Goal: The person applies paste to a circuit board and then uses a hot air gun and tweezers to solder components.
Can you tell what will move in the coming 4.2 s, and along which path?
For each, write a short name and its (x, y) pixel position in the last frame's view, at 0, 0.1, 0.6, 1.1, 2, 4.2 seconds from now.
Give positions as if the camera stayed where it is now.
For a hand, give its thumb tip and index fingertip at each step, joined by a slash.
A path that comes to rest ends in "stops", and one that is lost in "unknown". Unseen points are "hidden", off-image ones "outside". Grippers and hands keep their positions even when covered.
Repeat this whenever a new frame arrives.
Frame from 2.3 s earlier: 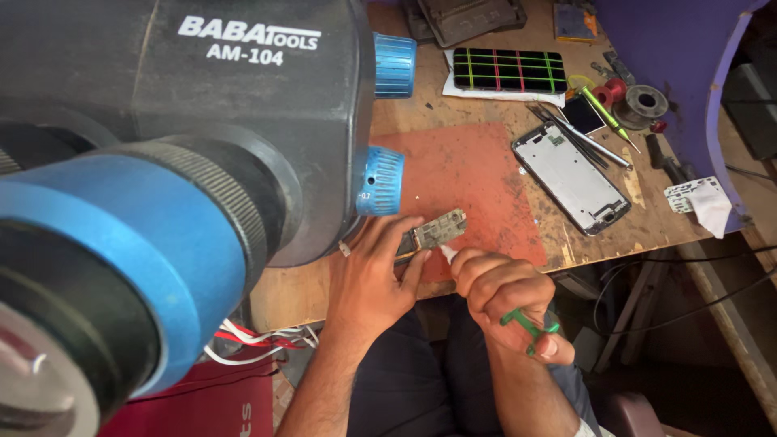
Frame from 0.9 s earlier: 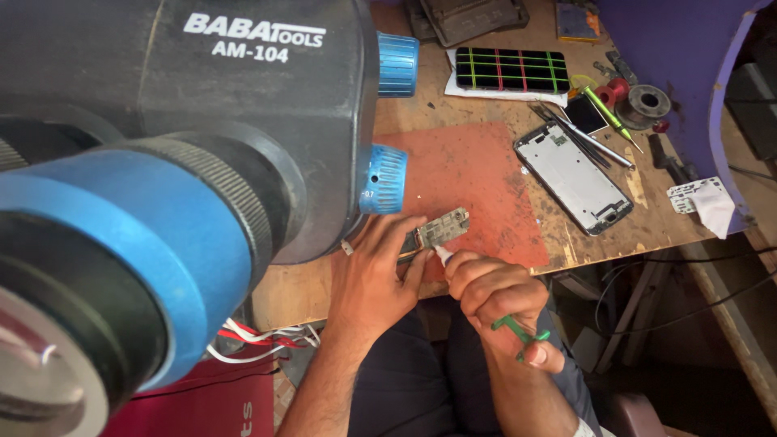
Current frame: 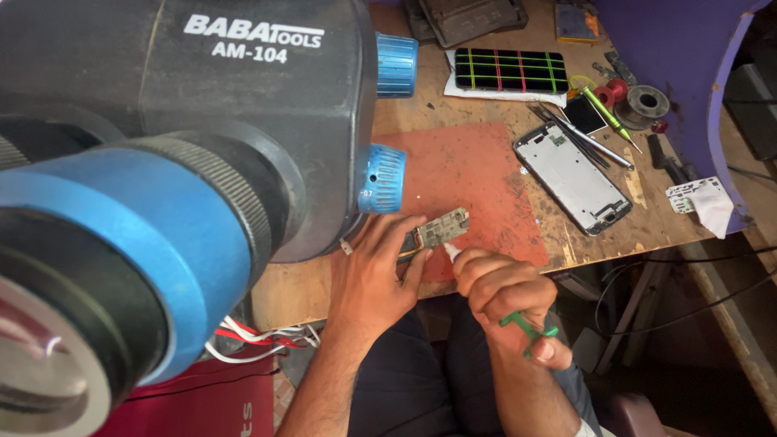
small green circuit board: (433, 232) (435, 233) (439, 251) (430, 230) (435, 240) (457, 227)
paste syringe with green plunger: (500, 305) (511, 303) (557, 285) (559, 278) (503, 201) (540, 163)
left hand: (426, 254)/(419, 220) (421, 251)/(418, 211) (414, 258)/(421, 251) (421, 244)/(409, 214) (416, 259)/(408, 223) outside
right hand: (539, 354)/(492, 327) (565, 359)/(505, 326) (629, 340)/(550, 307) (635, 325)/(553, 299) (487, 269)/(488, 266) (485, 233)/(507, 172)

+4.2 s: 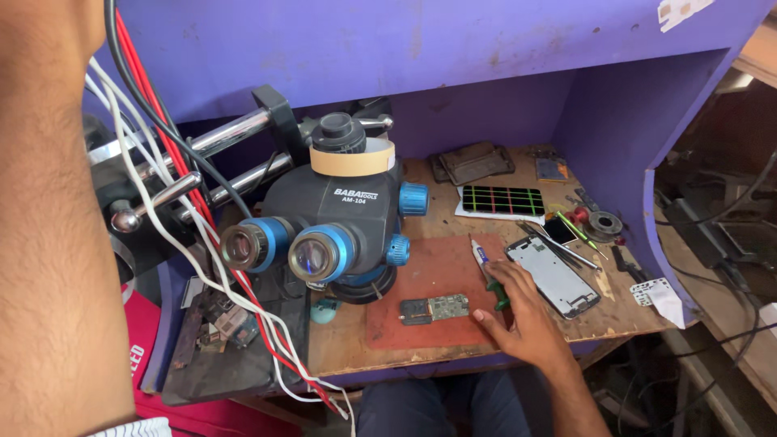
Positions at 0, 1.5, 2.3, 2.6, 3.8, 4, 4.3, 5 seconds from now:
small green circuit board: (435, 308) (435, 308) (435, 308) (435, 308) (435, 308) (435, 308) (444, 305) (451, 314)
gray hot air gun: hidden hidden hidden (322, 420) (390, 360) (354, 365) (346, 382) (388, 379)
left hand: (88, 8)/outside (233, 78)/(216, 57) (257, 129)/(234, 105) (295, 300)/(275, 265) (452, 369)/(434, 353) (429, 362)/(405, 336) (426, 364)/(406, 348) (454, 355)/(430, 339)
right hand: (476, 313)/(489, 268) (479, 310)/(489, 264) (576, 340)/(578, 301) outside outside/(451, 324) (500, 285)/(502, 260) (466, 318)/(457, 284) (526, 412)/(517, 410)

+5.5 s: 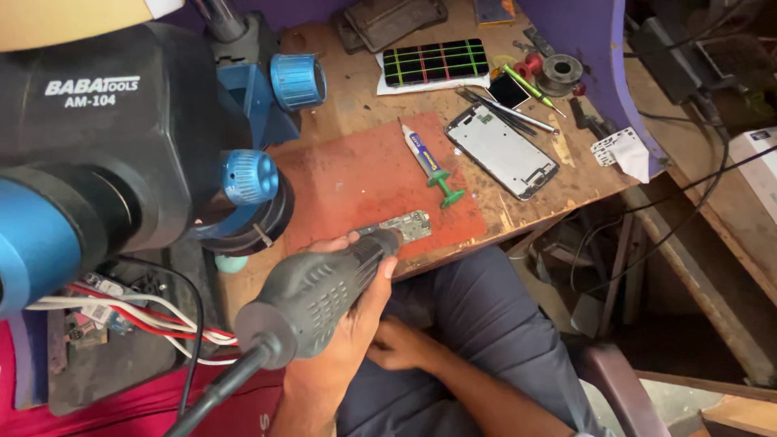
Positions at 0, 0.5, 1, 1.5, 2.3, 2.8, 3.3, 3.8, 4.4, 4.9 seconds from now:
gray hot air gun: (318, 291) (315, 284) (323, 275) (317, 282) (314, 281) (308, 286) (308, 295) (311, 299) (314, 294) (326, 289)
black tweezers: (495, 109) (495, 109) (495, 109) (495, 109) (505, 108) (572, 118) (458, 221) stops
left hand: (391, 262)/(358, 246) (378, 258)/(339, 239) (390, 261)/(362, 250) (382, 261)/(357, 250) (380, 260)/(358, 250) (377, 262)/(345, 248) (376, 262)/(334, 239) (379, 262)/(333, 239) (382, 261)/(334, 237) (392, 257)/(346, 232)
right hand: (370, 356)/(370, 355) (368, 336)/(369, 316) (439, 189)/(443, 151) (555, 131)/(554, 120) (520, 120)/(525, 112) (559, 117)/(561, 115) (460, 228)/(455, 209) (451, 229)/(448, 213) stops

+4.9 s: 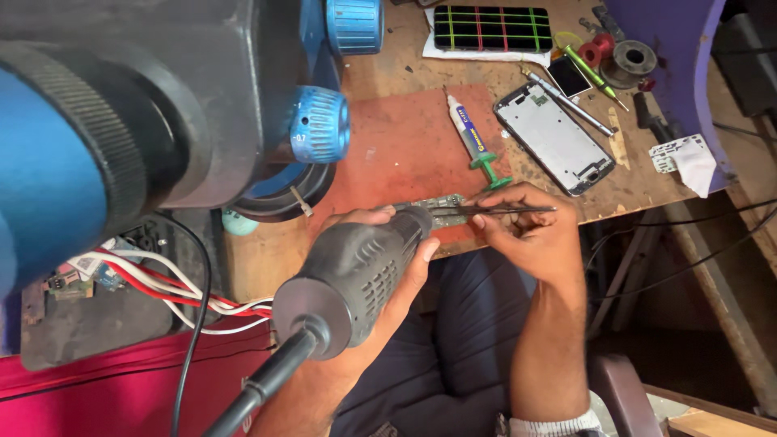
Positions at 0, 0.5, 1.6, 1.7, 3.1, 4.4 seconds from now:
gray hot air gun: (353, 276) (350, 274) (361, 264) stops

